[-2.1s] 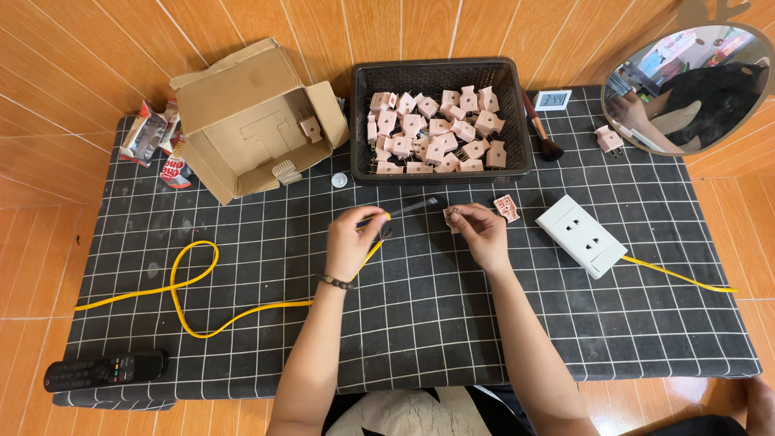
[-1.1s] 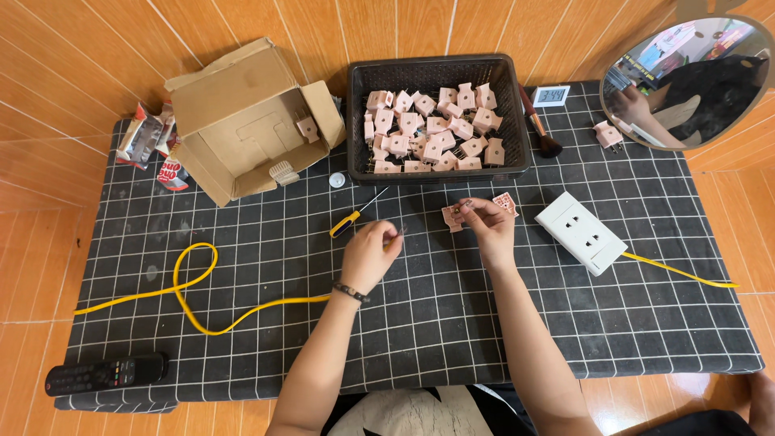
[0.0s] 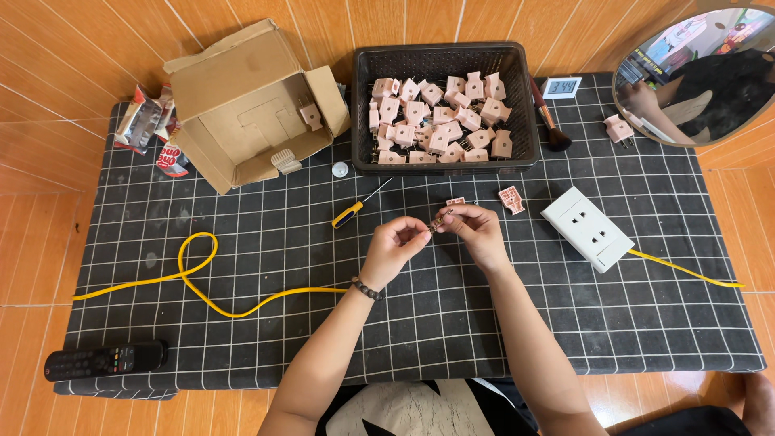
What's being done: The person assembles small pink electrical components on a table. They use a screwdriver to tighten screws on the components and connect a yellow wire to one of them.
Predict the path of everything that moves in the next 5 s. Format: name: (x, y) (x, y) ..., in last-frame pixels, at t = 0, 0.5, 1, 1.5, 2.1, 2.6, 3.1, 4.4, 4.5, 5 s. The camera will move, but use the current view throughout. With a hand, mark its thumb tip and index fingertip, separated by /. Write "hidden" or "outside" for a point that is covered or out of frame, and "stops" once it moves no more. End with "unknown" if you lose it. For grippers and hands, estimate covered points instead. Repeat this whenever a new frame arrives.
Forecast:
left hand: (431, 233)/(429, 228) (422, 228)/(424, 224) (423, 232)/(420, 226) (427, 233)/(422, 228) (421, 228)/(416, 226) (415, 226)/(409, 224) (425, 229)/(419, 220) (426, 230)/(427, 225) (425, 229)/(426, 224) (426, 229)/(424, 218)
right hand: (444, 217)/(441, 210) (442, 220)/(436, 219) (442, 221)/(437, 219) (441, 220)/(438, 213) (433, 226)/(433, 216) (426, 227)/(429, 222) (428, 226)/(431, 220) (433, 223)/(436, 219) (432, 224)/(434, 219) (429, 228)/(434, 218)

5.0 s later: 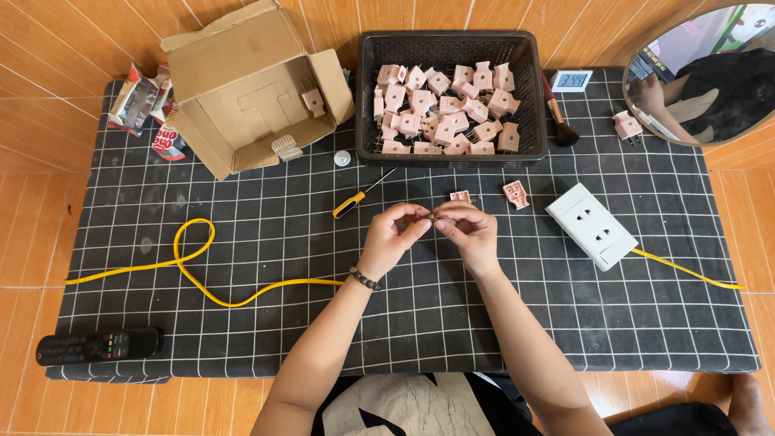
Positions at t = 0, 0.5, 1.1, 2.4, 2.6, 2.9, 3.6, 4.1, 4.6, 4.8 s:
yellow-handled screwdriver: (358, 196) (360, 196) (379, 208) (385, 211) (386, 215) (388, 215) (389, 217) (391, 217) (389, 217) (379, 207)
small metal plug pin: (434, 217) (440, 212) (445, 209) (444, 213) (445, 213) (445, 213) (447, 212) stops
left hand: (431, 222)/(429, 211) (357, 204)/(358, 184) (377, 213)/(375, 201) (382, 211)/(385, 207) (383, 208)/(385, 209) (381, 208)/(386, 204) (388, 210)/(391, 218) (393, 219)/(398, 206) (390, 222)/(393, 210) (384, 214)/(387, 206)
right hand: (434, 221)/(439, 211) (444, 209)/(445, 202) (451, 206)/(452, 201) (444, 212)/(447, 208) (446, 211)/(448, 208) (447, 210)/(449, 207) (447, 210)/(450, 207) (451, 209)/(453, 206) stops

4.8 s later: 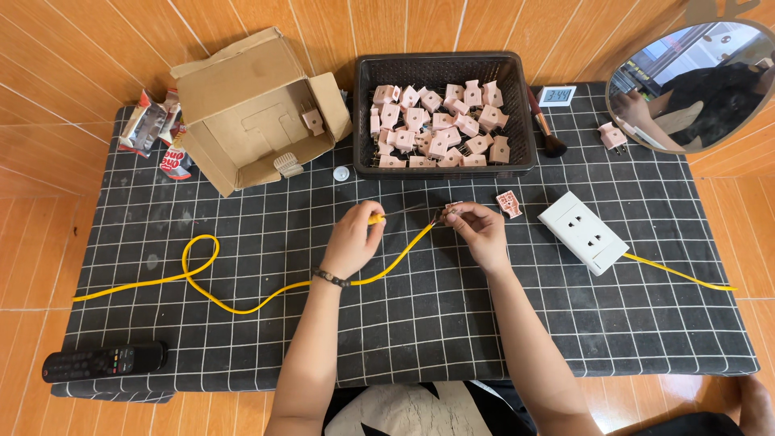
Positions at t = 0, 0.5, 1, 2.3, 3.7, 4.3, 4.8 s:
yellow-handled screwdriver: (378, 218) (407, 238) (409, 247) (410, 254) stops
small metal plug pin: (444, 217) (450, 218) (454, 233) (468, 237) (470, 247) (471, 240) (471, 231)
left hand: (383, 224)/(385, 216) (417, 238)/(417, 230) (424, 245)/(427, 236) (431, 255)/(433, 246) stops
right hand: (447, 216)/(448, 210) (459, 214)/(455, 211) (453, 224)/(449, 212) (455, 219)/(451, 223) (460, 227)/(453, 230) (459, 223)/(453, 228) (458, 217)/(455, 224)

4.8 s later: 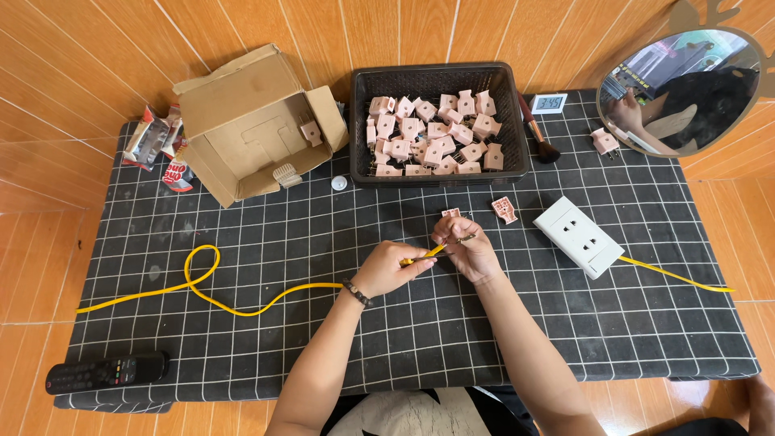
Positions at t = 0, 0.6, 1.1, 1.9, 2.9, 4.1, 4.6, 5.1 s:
yellow-handled screwdriver: (409, 260) (408, 256) (405, 251) (408, 259) (408, 257) (405, 254) (399, 253) (404, 245)
small metal plug pin: (466, 237) (474, 232) (465, 215) (467, 232) (472, 230) (463, 243) (449, 248) (440, 250)
small metal plug pin: hidden hidden (475, 211) (475, 205) (466, 217) (462, 223) (445, 231) (436, 238)
left hand: (432, 262)/(436, 253) (424, 256)/(425, 244) (419, 250)/(420, 238) (421, 260)/(427, 248) (420, 259)/(426, 248) (412, 256)/(420, 246) (423, 249)/(427, 242) (427, 246)/(427, 238)
right hand: (453, 224)/(451, 231) (464, 217)/(460, 224) (475, 213)/(475, 205) (477, 206)/(474, 194) (472, 215)/(465, 210) (462, 224)/(463, 216) (443, 233)/(447, 226) (434, 236)/(438, 231)

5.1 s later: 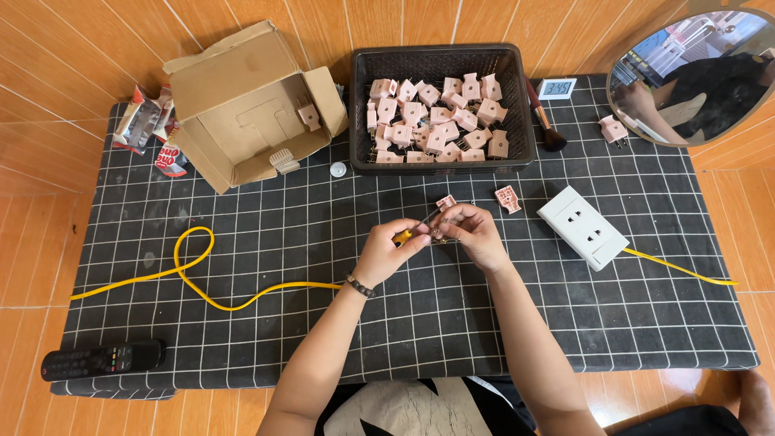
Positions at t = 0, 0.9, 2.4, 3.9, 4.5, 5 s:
yellow-handled screwdriver: (404, 235) (403, 232) (405, 230) (407, 232) (405, 234) (394, 216)
left hand: (428, 236)/(429, 228) (422, 231)/(424, 223) (420, 232)/(427, 229) (421, 238)/(428, 234) (430, 238)/(429, 234) (402, 217)/(408, 199)
right hand: (436, 226)/(440, 221) (437, 221)/(437, 216) (436, 226)/(437, 222) (434, 231)/(436, 223) (433, 221)/(437, 215) (445, 209)/(449, 204)

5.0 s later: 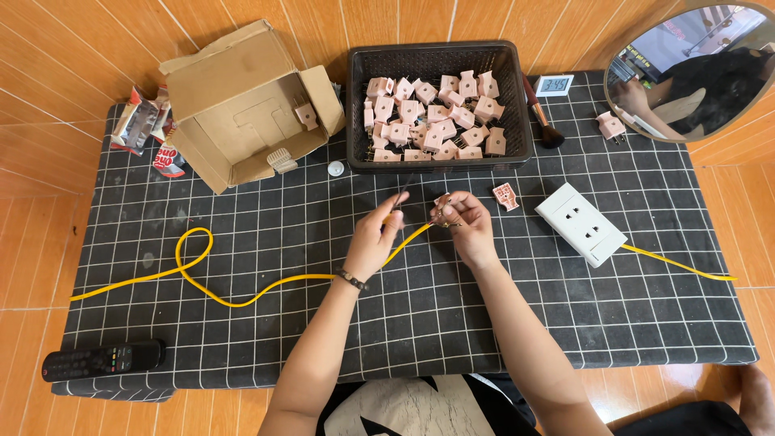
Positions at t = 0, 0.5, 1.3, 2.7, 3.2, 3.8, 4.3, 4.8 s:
yellow-handled screwdriver: (392, 213) (389, 205) (385, 214) (387, 218) (389, 222) (395, 227) (394, 227) (361, 210)
small metal plug pin: (448, 224) (461, 216) (459, 219) (448, 220) (448, 218) (452, 218) (450, 221) (461, 215)
small metal plug pin: (441, 210) (453, 202) (451, 203) (448, 210) (451, 208) (457, 207) (451, 209) (460, 201)
left hand: (400, 213)/(406, 196) (387, 217)/(388, 203) (384, 213)/(382, 208) (388, 218)/(392, 212) (389, 218)/(391, 216) (400, 224)/(402, 218) (401, 229)/(405, 222) (366, 215)/(365, 207)

